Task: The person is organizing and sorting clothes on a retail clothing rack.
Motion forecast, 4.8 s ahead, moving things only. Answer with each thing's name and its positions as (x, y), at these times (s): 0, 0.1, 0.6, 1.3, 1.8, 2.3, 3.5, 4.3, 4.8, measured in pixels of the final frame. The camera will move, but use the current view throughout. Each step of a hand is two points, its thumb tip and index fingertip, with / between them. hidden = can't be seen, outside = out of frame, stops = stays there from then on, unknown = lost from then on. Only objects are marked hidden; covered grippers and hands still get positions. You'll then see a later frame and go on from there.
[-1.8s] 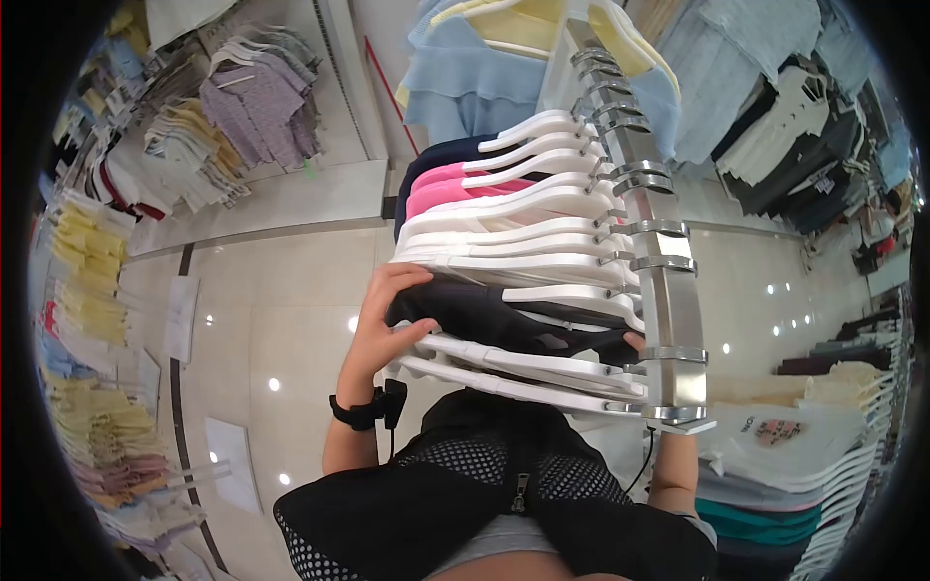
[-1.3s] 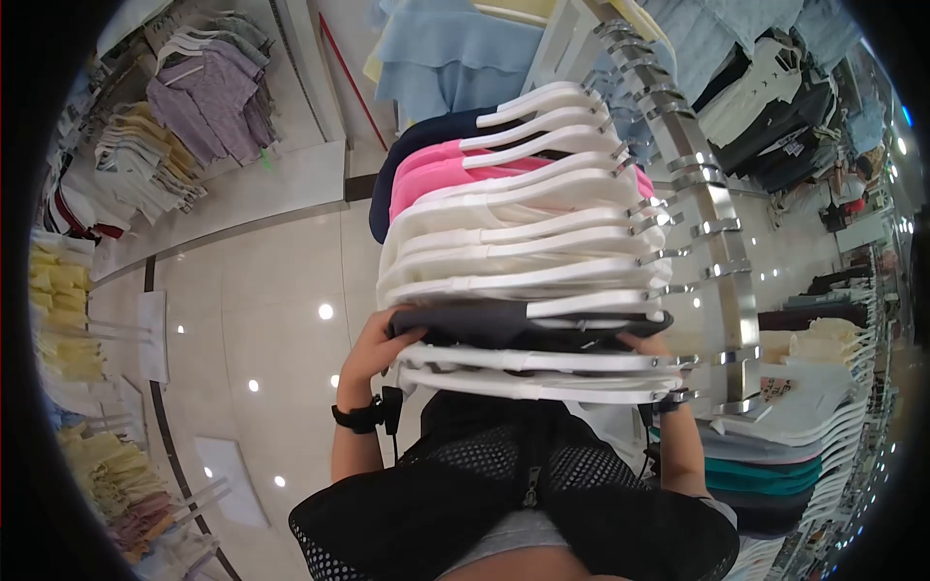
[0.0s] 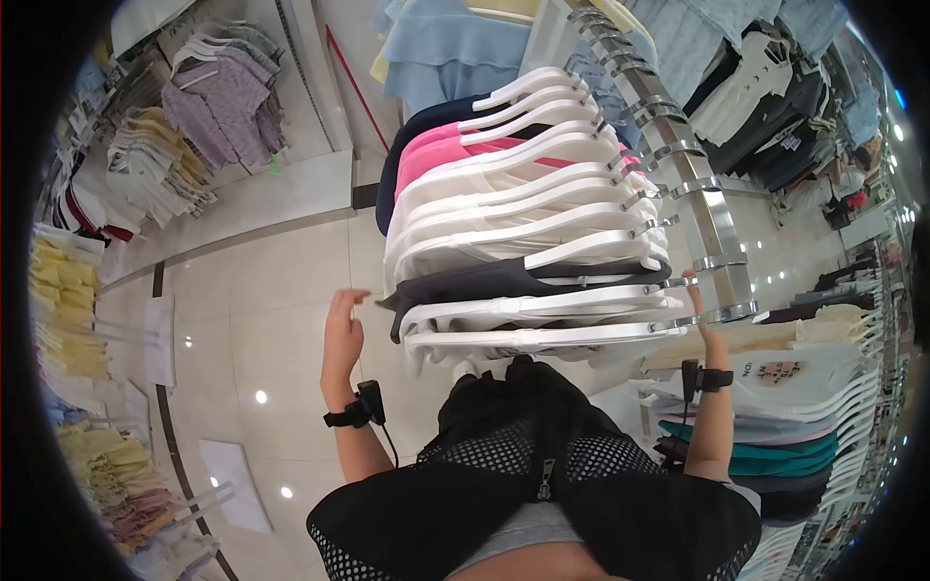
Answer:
dark gray T-shirt on a white hanger: (523, 276) (523, 276) (523, 276) (523, 276) (523, 276) (523, 276) (514, 308) (568, 286) (678, 301)
cream T-shirt on a white hanger: (520, 241) (520, 241) (522, 273) (547, 335) (536, 314) (530, 320) (515, 270) (521, 248) (575, 259)
cream printed T-shirt on a white hanger: (516, 216) (516, 216) (513, 255) (530, 312) (498, 274) (503, 233) (508, 250) (516, 228) (571, 236)
left hand: (354, 316)/(366, 291) (369, 285)/(372, 258) (416, 308)/(420, 279) (460, 375)/(471, 340) (455, 324)/(446, 289) (458, 316)/(444, 247) (435, 295)/(439, 272) (431, 291)/(438, 270) (494, 277)/(507, 230)
right hand: (690, 288)/(692, 274) (694, 279)/(691, 265) (656, 281)/(662, 260) (678, 284)/(669, 266) (668, 282)/(660, 266) (666, 289)/(653, 273) (650, 285)/(649, 273) (691, 286)/(695, 280) (716, 303)/(718, 302)

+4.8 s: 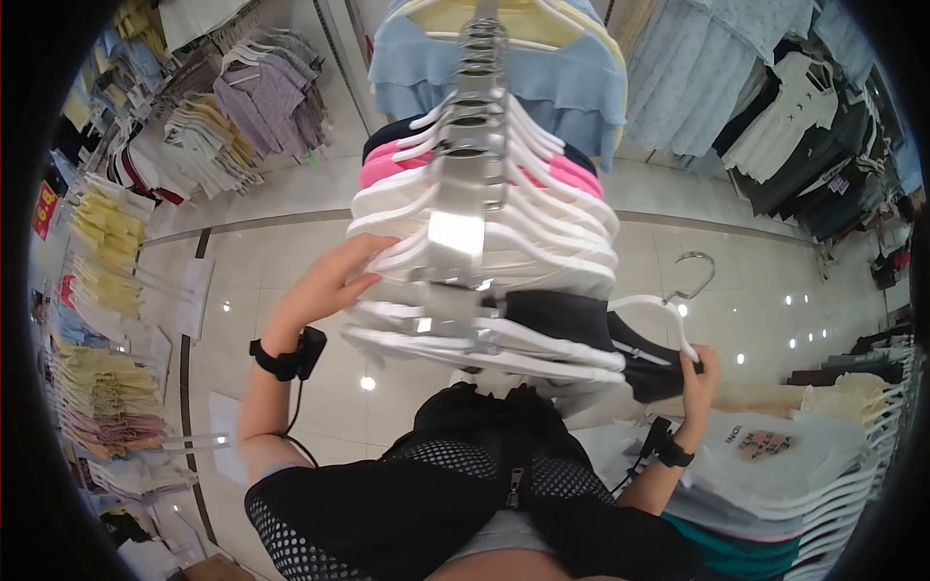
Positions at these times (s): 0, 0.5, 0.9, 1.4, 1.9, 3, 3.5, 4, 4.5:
dark gray T-shirt on a white hanger: (603, 337) (670, 344) (694, 327) (583, 302) (507, 267) (502, 311) (482, 275) stops
cream T-shirt on a white hanger: (487, 273) (506, 303) (476, 348) (489, 336) (480, 306) (507, 341) (523, 321) stops
cream printed T-shirt on a white hanger: (487, 250) (479, 286) (447, 334) (460, 320) (451, 286) (467, 330) (476, 301) stops
left hand: (374, 275)/(389, 236) (363, 283)/(386, 251) (348, 296)/(354, 291) (371, 312)/(372, 301) (371, 297)/(373, 271) (358, 268)/(370, 290) (371, 267)/(375, 303) stops
right hand: (683, 351)/(687, 350) (712, 344)/(715, 341) (732, 331)/(732, 327) (663, 304)/(663, 288) (595, 272)/(580, 248) (589, 359)/(568, 345) (575, 329)/(567, 325) (579, 248)/(582, 229) (620, 253)/(619, 236)

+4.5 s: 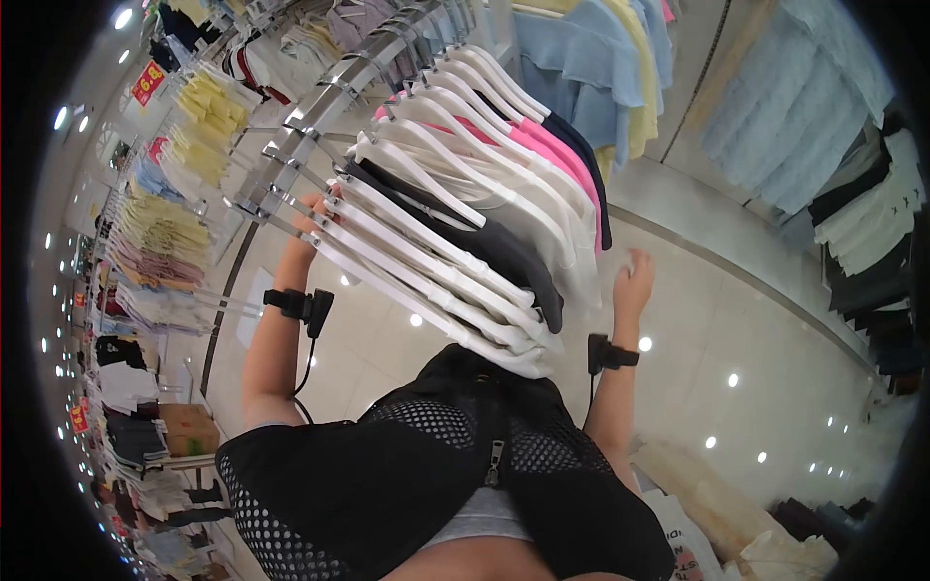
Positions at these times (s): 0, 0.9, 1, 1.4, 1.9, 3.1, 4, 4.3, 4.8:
cream T-shirt on a white hanger: (433, 276) (433, 276) (433, 276) (433, 276) (433, 276) (406, 235) stops
left hand: (332, 183)/(336, 210) (338, 177)/(342, 205) (339, 180)/(343, 206) (337, 181)/(341, 208) (339, 185)/(345, 192) (323, 198)/(323, 188) (295, 257)/(291, 238) (291, 234)/(302, 224) (283, 227)/(290, 220)
right hand: (623, 264)/(628, 245) (563, 221)/(567, 205) (557, 212)/(566, 192) (564, 279)/(566, 261) (509, 291)/(506, 247) (523, 309)/(538, 296) (446, 383)/(459, 346) (421, 363)/(422, 320) (446, 300)/(445, 261)

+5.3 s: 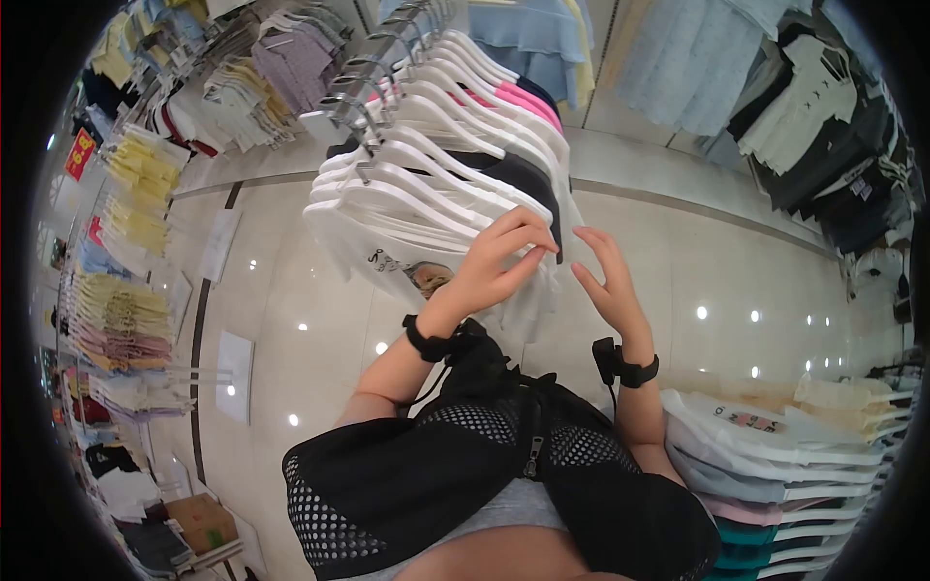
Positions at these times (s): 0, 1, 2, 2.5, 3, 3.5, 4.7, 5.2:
left hand: (540, 251)/(552, 247) (543, 241)/(546, 242) (578, 190)/(581, 191) (569, 170)/(572, 171) (546, 159)/(549, 158) (554, 159)/(555, 158) (587, 23)/(582, 16) (546, 28)/(517, 14)
right hand: (576, 262)/(577, 227) (608, 248)/(607, 240) (668, 148)/(663, 143) (652, 113)/(647, 109) (604, 50)/(598, 49) (583, 8)/outside outside outside

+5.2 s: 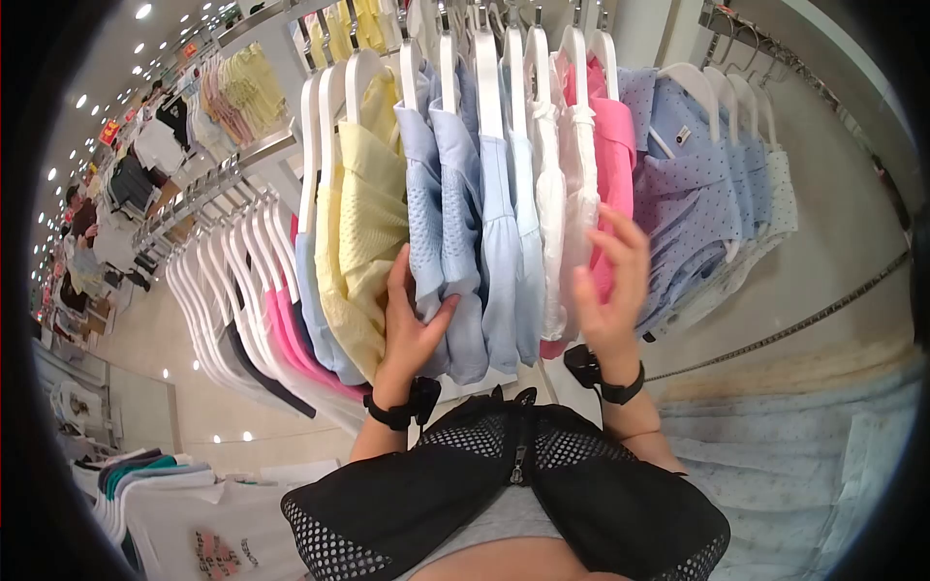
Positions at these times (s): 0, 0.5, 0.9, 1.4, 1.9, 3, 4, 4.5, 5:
pink top on a white hanger: (610, 174) (610, 174) (610, 174) (639, 143) (608, 147) (587, 115) (634, 351) (671, 445) (672, 481)
white ruffled blouse on a white hanger: (580, 196) (549, 171) (602, 201) (586, 201) stops
left hand: (451, 294)/(404, 243) (416, 288)/(405, 262) (431, 295)/(424, 280) (446, 297)/(440, 281) (430, 319)/(415, 298) (463, 317)/(463, 313) (466, 284)/(478, 305) (563, 362)/(569, 354) (589, 408)/(578, 385)
right hand: (578, 265)/(592, 225) (492, 285)/(488, 221) (633, 258)/(633, 226) (620, 209)/(632, 153) (595, 176)/(596, 138) (583, 117)/(587, 105) (674, 384)/(683, 366) (705, 457)/(712, 443) (699, 476)/(705, 463)

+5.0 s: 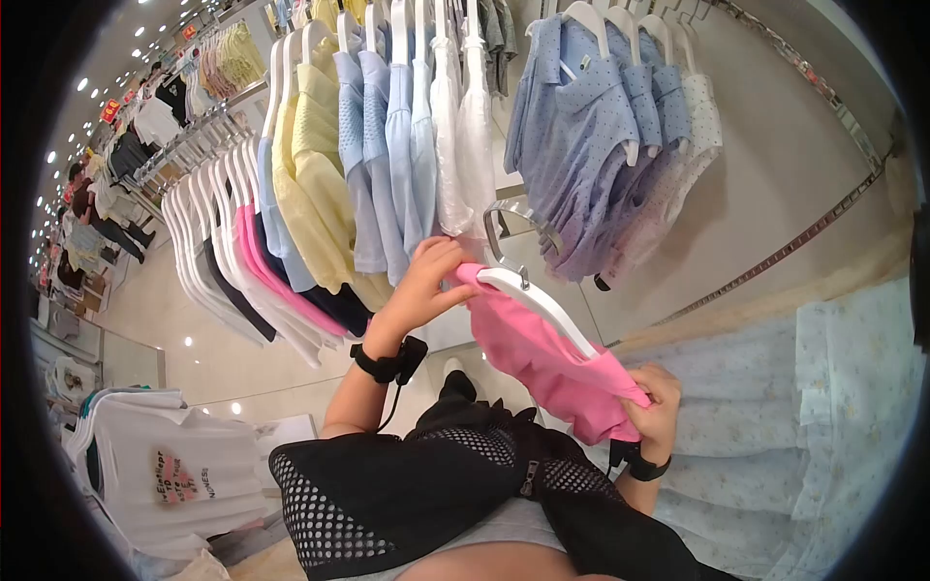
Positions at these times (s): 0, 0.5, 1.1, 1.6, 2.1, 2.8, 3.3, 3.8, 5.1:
pink top on a white hanger: (549, 356) (461, 306) (438, 260) (455, 250) (464, 251) (488, 286) (562, 284) (542, 253) (430, 100)
white ruffled blouse on a white hanger: (448, 131) (448, 131) (448, 131) (468, 96) (494, 98) (503, 107) (509, 92) stops
white ruffled blouse on a white hanger: (475, 131) (475, 131) (475, 131) (504, 71) (540, 71) (547, 74) (542, 98) stops
left hand: (478, 288)/(466, 263) (392, 221)/(377, 217) (379, 214)/(372, 210) (385, 207)/(379, 208) (399, 209)/(392, 206) (432, 236)/(416, 227) (549, 218)/(534, 203) (519, 180)/(502, 167) (366, 213)/(383, 208)
right hand: (616, 390)/(621, 375) (602, 267)/(605, 241) (418, 119)/(435, 75) (471, 85)/(467, 48) (521, 75)/(513, 41) (535, 85)/(537, 58) (655, 286)/(626, 264) (577, 322)/(578, 293) (437, 56)/(446, 45)

